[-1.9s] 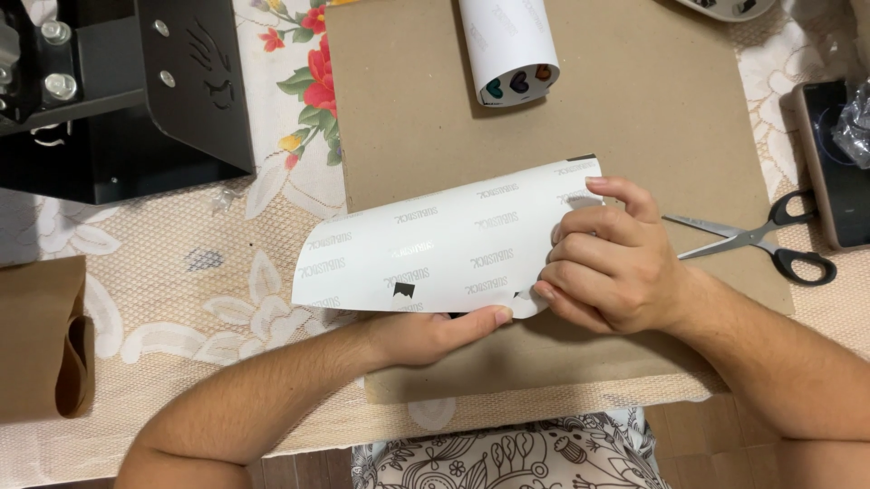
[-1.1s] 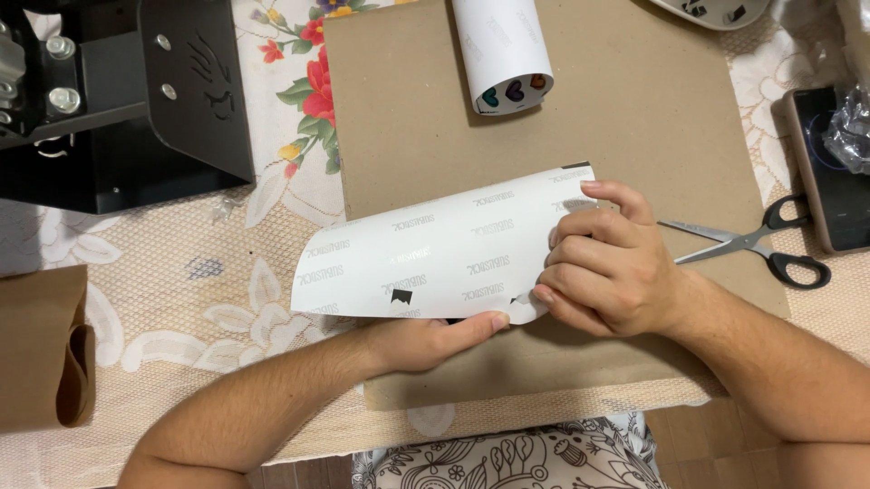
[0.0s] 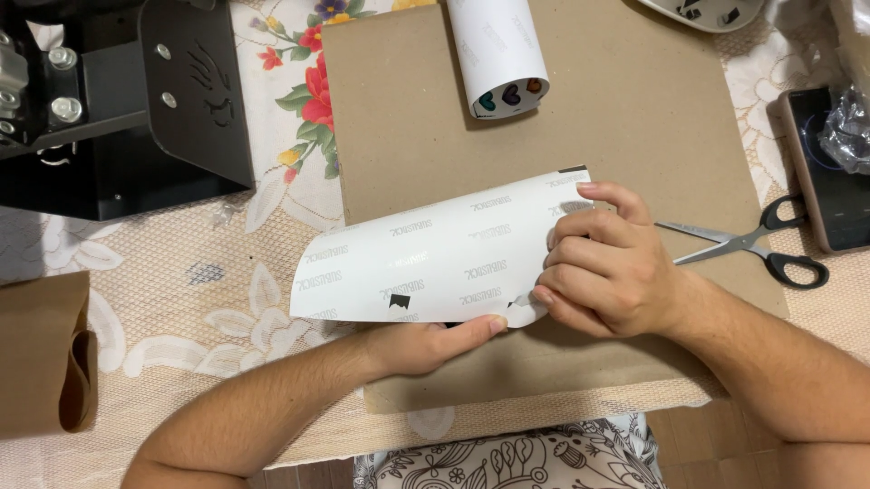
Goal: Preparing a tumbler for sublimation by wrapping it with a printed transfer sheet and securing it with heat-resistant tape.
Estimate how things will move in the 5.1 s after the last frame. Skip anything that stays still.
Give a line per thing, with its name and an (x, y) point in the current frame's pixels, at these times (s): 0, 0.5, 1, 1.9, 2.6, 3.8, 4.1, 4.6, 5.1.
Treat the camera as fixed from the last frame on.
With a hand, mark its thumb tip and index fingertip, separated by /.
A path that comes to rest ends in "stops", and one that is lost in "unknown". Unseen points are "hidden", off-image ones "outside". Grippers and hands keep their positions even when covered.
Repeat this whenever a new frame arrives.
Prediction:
curled white sheet with black round stickers: (436, 257) (437, 258) (438, 221) (423, 250) (452, 222) (508, 206) (508, 200) (442, 202) (407, 174)
left hand: (498, 321)/(514, 278) (497, 323)/(514, 279) (480, 286)/(517, 242) (401, 315)/(417, 270) (402, 301)/(374, 300) (480, 288)/(476, 133) (515, 323)/(519, 155) (514, 355)/(514, 303) (489, 312)/(483, 250)
right hand: (537, 285)/(553, 281) (542, 284)/(556, 279) (636, 221)/(628, 215) (564, 253)/(559, 234) (665, 168)/(647, 172) (617, 158)/(606, 167) (640, 179)/(631, 195) (563, 311)/(558, 305) (528, 307)/(521, 296)

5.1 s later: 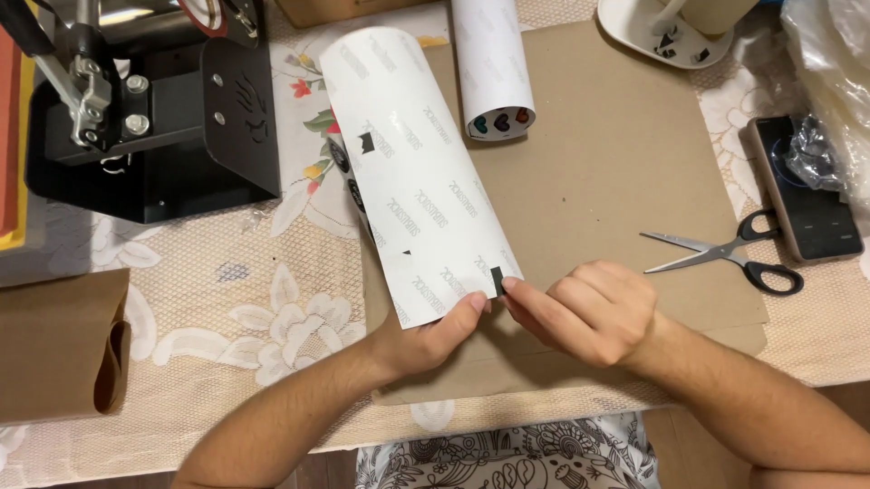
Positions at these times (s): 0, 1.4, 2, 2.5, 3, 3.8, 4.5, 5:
curled white sheet with black round stickers: (417, 179) (446, 183) (435, 174) (424, 180) (448, 178) (487, 166) (483, 151) (475, 199)
left hand: (487, 306)/(483, 250) (484, 297)/(505, 276) (491, 297)/(505, 266) (487, 303)/(500, 275) (490, 310)/(506, 281) (500, 310)/(505, 311) (497, 286)/(503, 294) (493, 360)/(475, 349)
right hand: (519, 292)/(513, 283) (515, 310)/(514, 296) (511, 302)/(515, 300) (516, 293)/(519, 299) (518, 309)/(514, 303) (516, 298)/(512, 300) (502, 301)/(523, 268) (510, 299)/(501, 289)

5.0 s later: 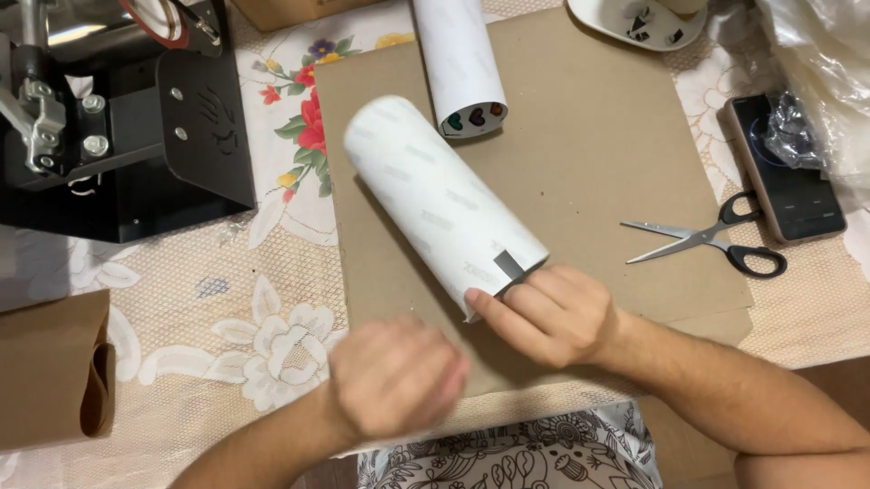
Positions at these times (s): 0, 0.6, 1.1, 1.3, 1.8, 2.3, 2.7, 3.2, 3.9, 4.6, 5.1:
curled white sheet with black round stickers: (443, 201) (431, 199) (414, 159) (423, 154) (433, 158) (433, 155) (431, 157) (435, 153) (436, 151) (437, 155) (440, 157)
left hand: (467, 364)/(451, 354) (446, 308)/(441, 310) (461, 251)/(462, 257) (465, 252)/(464, 261) (478, 263)/(467, 256) (462, 263)/(458, 264) (459, 264)/(455, 270) (456, 257)/(457, 263) (454, 254)/(457, 260) (454, 258)/(451, 262) (446, 256)/(448, 252)
right hand: (486, 300)/(476, 291) (481, 279)/(481, 276) (480, 242)/(489, 255) (480, 239)/(492, 263) (485, 242)/(492, 270) (479, 246)/(495, 274) (476, 253)/(496, 277) (480, 249)/(488, 273) (482, 245)/(480, 268) (478, 250)/(485, 275) (484, 242)/(489, 273)

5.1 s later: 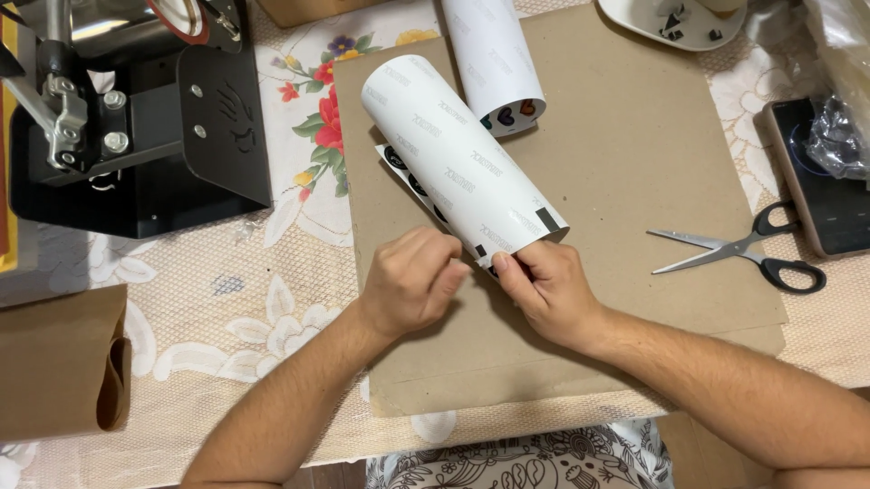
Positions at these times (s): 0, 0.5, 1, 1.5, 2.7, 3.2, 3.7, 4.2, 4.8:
small piece of black tape: (481, 251) (478, 254) (483, 261) (482, 260) (476, 259) (469, 258) (508, 291) (502, 278) (508, 281)
left hand: (463, 262)/(465, 256) (482, 268)/(475, 267) (487, 280)/(476, 268) (485, 279)/(472, 267) (470, 261)/(461, 262) (457, 255)/(449, 260) (488, 293)/(493, 293) (484, 286)/(490, 299) (479, 280)/(498, 293)
right hand: (502, 248)/(506, 279) (499, 252)/(510, 282) (498, 258)/(522, 289) (499, 257)/(524, 287) (498, 256)/(522, 284) (501, 255)/(523, 282) (534, 235)/(466, 285) (506, 264)/(477, 253) (507, 274)/(482, 265)

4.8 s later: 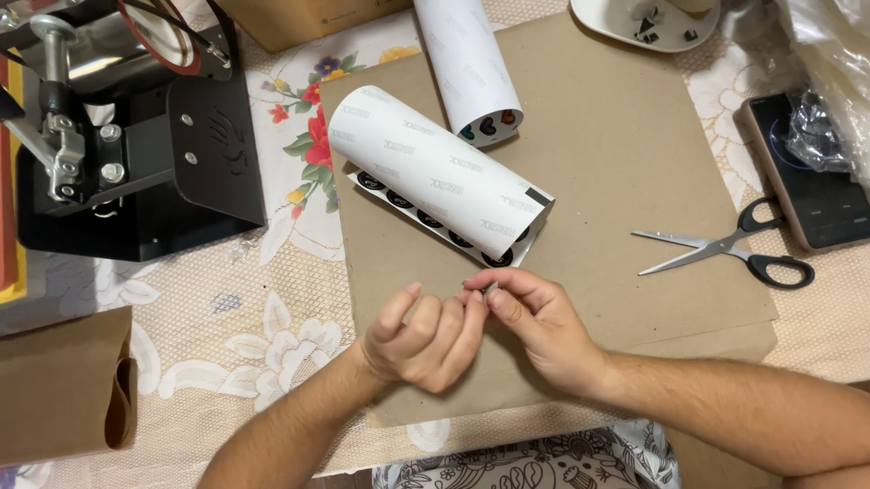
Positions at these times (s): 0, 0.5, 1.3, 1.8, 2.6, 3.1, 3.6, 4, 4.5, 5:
curled white sheet with black round stickers: (438, 174) (438, 174) (423, 176) (422, 183) (415, 174) (409, 170) (404, 169) (408, 167) (410, 174) (412, 174)
left hand: (461, 289)/(481, 301) (496, 297)/(491, 282) (494, 247)/(497, 237) (419, 278)/(415, 271) (424, 281)/(437, 260) (419, 276)/(429, 256) (439, 274)/(425, 273) (431, 286)/(427, 276) (428, 293)/(431, 286) (436, 300)/(428, 286)
right hand: (492, 282)/(468, 274) (553, 241)/(533, 244) (483, 282)/(495, 288) (442, 314)/(480, 269) (505, 224)/(505, 244) (493, 244)/(492, 249) (452, 251)/(463, 290) (447, 262)/(457, 307) (446, 270)/(457, 314) (446, 273)/(454, 313)

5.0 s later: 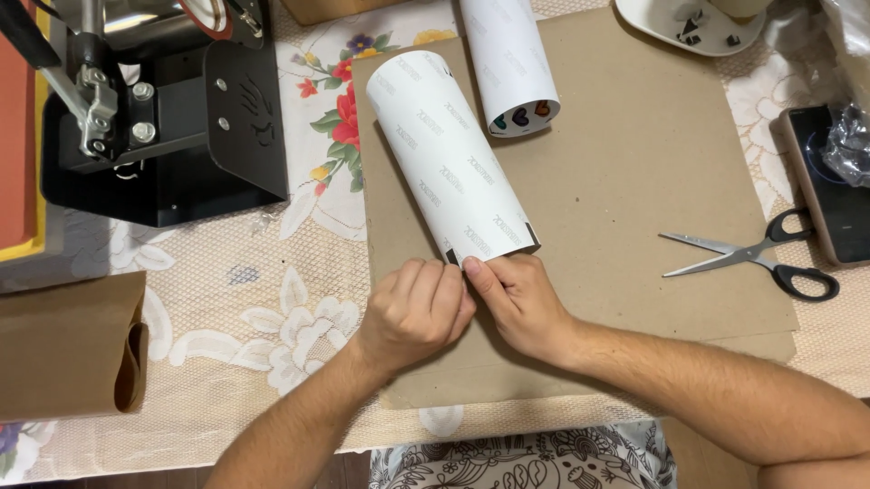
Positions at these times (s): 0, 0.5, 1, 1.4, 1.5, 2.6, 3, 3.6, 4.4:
curled white sheet with black round stickers: (450, 158) (451, 159) (465, 152) (466, 152) (464, 154) (452, 161) (454, 162) (456, 156) (439, 181)
left hand: (464, 286)/(456, 272) (465, 279)/(455, 275) (446, 269)/(452, 268) (457, 272)/(453, 263) (463, 274)/(456, 264) (458, 269)/(463, 275) (459, 269)/(463, 277) (455, 263)/(460, 274) (469, 277)/(469, 285)
right hand: (474, 260)/(477, 302) (474, 260)/(470, 301) (473, 256)/(454, 283) (484, 258)/(470, 290) (483, 258)/(472, 292) (480, 259)/(500, 295) (484, 261)/(498, 293) (479, 272)/(486, 289) (476, 289)/(489, 297)

